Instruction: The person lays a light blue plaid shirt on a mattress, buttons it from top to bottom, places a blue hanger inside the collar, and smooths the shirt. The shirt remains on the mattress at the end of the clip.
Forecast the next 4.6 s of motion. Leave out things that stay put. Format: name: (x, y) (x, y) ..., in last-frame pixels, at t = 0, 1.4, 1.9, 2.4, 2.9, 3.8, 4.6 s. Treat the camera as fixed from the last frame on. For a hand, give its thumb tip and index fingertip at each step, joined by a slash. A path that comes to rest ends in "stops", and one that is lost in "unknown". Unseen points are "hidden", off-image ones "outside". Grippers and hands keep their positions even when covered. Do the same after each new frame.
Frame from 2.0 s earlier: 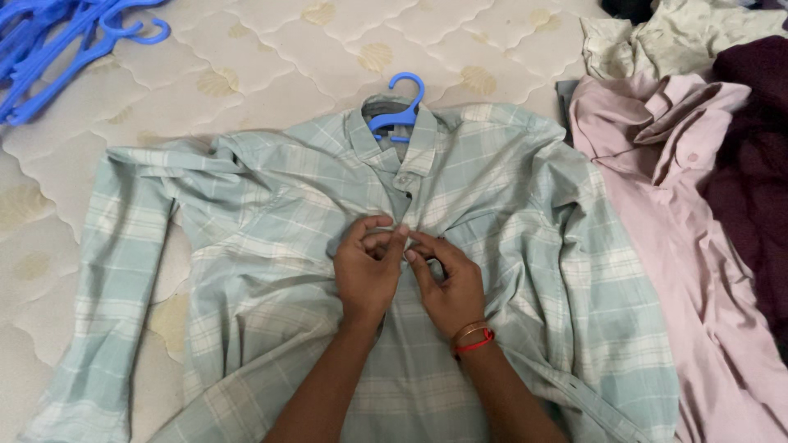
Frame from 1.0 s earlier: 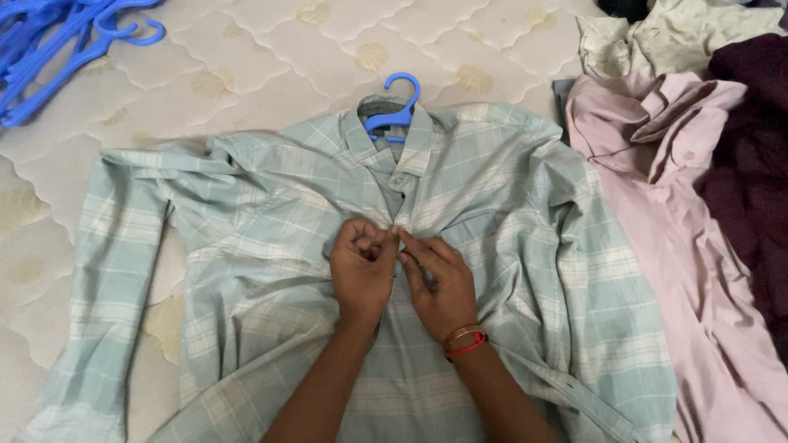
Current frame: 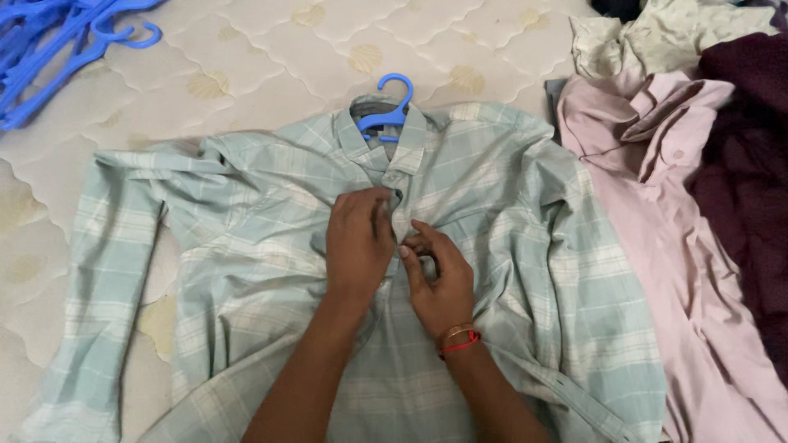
light blue plaid shirt: (387, 293) (372, 283) (381, 283) stops
left hand: (382, 210)/(383, 201) (366, 268)/(359, 234) (379, 294)/(371, 249) (371, 260)/(367, 253) (373, 258)/(368, 247) (374, 250)/(370, 244) (380, 249)/(377, 246)
right hand: (403, 251)/(411, 225) (383, 261)/(388, 238) (395, 259)/(393, 249) (386, 260)/(393, 247) (388, 263)/(393, 250) (386, 266)/(386, 251) (391, 261)/(386, 248)

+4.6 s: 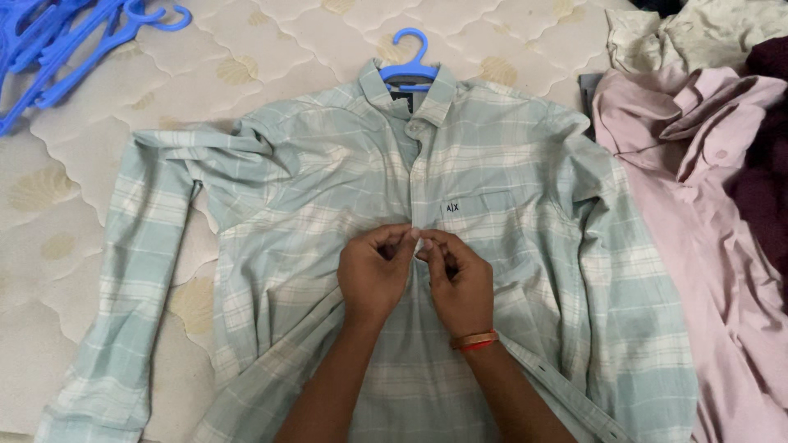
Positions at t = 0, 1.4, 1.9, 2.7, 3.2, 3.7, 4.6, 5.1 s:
left hand: (416, 232)/(412, 229) (413, 233)/(401, 226) (411, 233)/(398, 225) (398, 273)/(390, 253) (388, 314)/(388, 293) (402, 288)/(399, 282) (414, 299)/(415, 282) (417, 290)/(416, 283)
right hand: (426, 244)/(421, 232) (416, 278)/(427, 251) (409, 351)/(435, 341) (423, 280)/(429, 277) (444, 328)/(452, 300) (436, 294)/(445, 284) (430, 299)/(431, 283) (425, 302)/(426, 288)

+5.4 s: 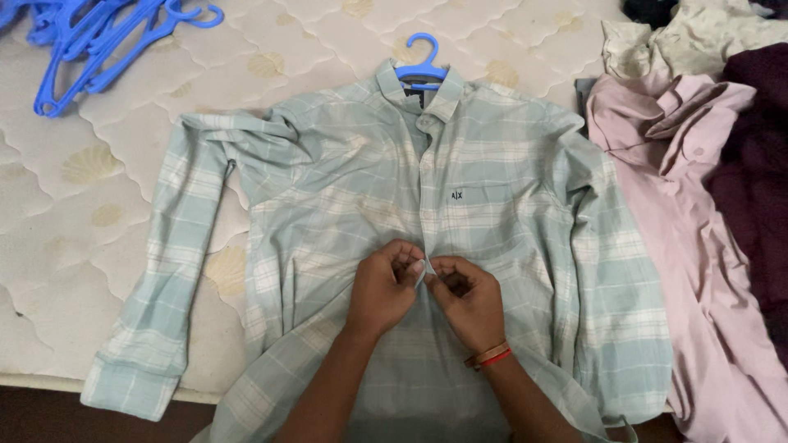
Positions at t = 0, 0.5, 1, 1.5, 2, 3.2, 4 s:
left hand: (423, 264)/(422, 261) (431, 265)/(428, 262) (424, 263)/(428, 258) (426, 257)/(406, 238) (427, 258)/(400, 244) (421, 255)/(395, 271) (419, 258)/(394, 274)
right hand: (428, 276)/(427, 264) (441, 264)/(431, 265) (432, 268)/(429, 263) (434, 268)/(430, 262) (432, 264)/(431, 266) (427, 272)/(428, 262) (431, 273)/(426, 261)

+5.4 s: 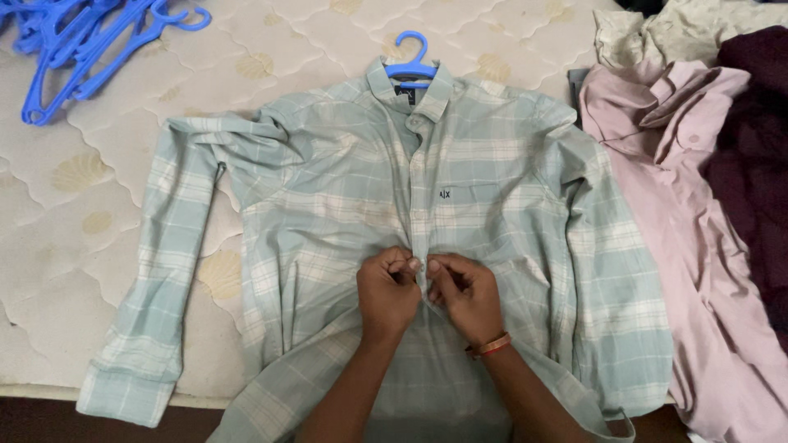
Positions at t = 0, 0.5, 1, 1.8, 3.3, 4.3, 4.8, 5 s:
light blue plaid shirt: (414, 249) (414, 251) (412, 253) (420, 272) (429, 313) (427, 304) (424, 299) (422, 299)
left hand: (416, 261)/(404, 280) (417, 262)/(400, 282) (416, 261)/(404, 275) (417, 290)/(415, 284) outside/(411, 435) (433, 367)/(431, 356) stops
right hand: (428, 266)/(421, 267) (428, 268)/(422, 266) (429, 264)/(421, 262) (424, 300)/(434, 272) outside (434, 369)/(447, 341) (431, 361)/(446, 338) (434, 358)/(445, 338)

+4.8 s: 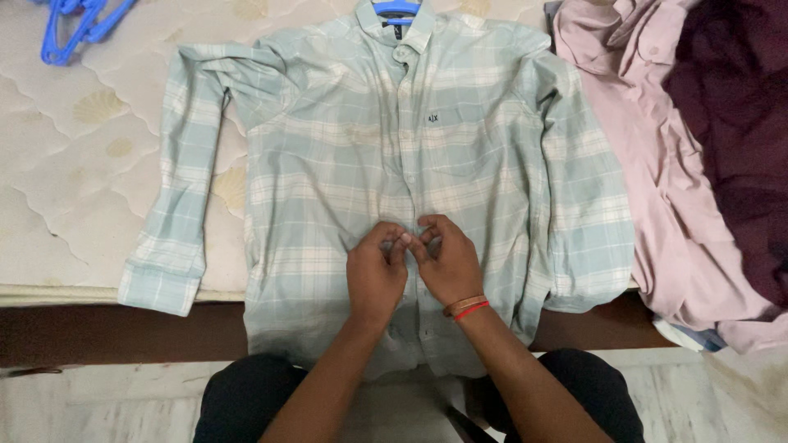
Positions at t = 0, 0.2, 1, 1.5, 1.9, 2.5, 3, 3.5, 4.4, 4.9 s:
light blue plaid shirt: (399, 185) (398, 185) (395, 182) (394, 182) (395, 181) (394, 183) (395, 183) (396, 183) (396, 183) (389, 165)
left hand: (405, 235)/(402, 234) (405, 237)/(404, 232) (406, 238)/(407, 228) (410, 238)/(409, 229) (411, 235)/(409, 227) (410, 236)/(408, 227) (410, 232)/(402, 218) (409, 234)/(402, 224) (406, 236)/(395, 239) (373, 168)/(360, 150)
right hand: (407, 239)/(421, 222) (410, 237)/(420, 223) (423, 226)/(422, 235) (419, 236)/(419, 232) (419, 237)/(416, 236) (418, 236)/(415, 240) (410, 239)/(416, 240) (414, 240)/(412, 236) (418, 232)/(418, 239) (443, 163)/(459, 136)

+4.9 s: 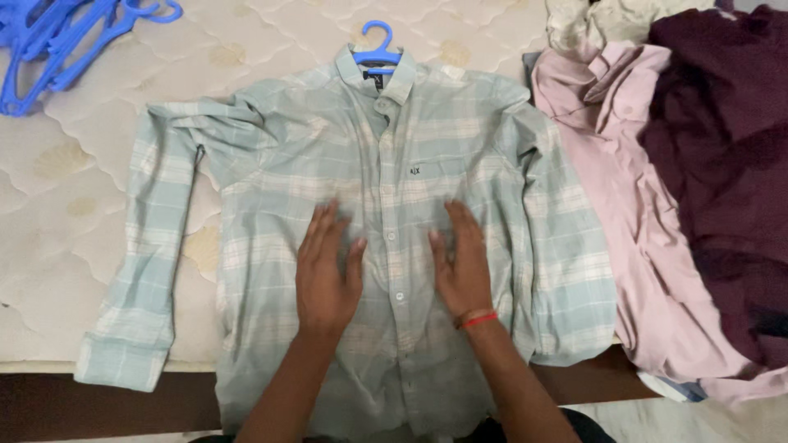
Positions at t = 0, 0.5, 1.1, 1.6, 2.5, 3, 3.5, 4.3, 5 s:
light blue plaid shirt: (379, 234) (377, 218) (373, 180) (369, 168) (376, 192) (375, 213) (379, 219) (379, 217) (373, 216)
left hand: (363, 239)/(350, 219) (296, 111)/(267, 92) (266, 49)/(247, 25) (275, 56)/(259, 33) (382, 281)/(378, 247) (411, 380)/(386, 328) (386, 424)/(399, 384) (381, 325)/(382, 305) (389, 296)/(383, 284)
right hand: (434, 231)/(449, 203) (431, 119)/(444, 92) (420, 60)/(434, 39) (424, 67)/(430, 43) (391, 252)/(402, 217) (399, 328)/(406, 292) (436, 323)/(430, 292) (437, 381)/(419, 314) (395, 319)/(400, 281)

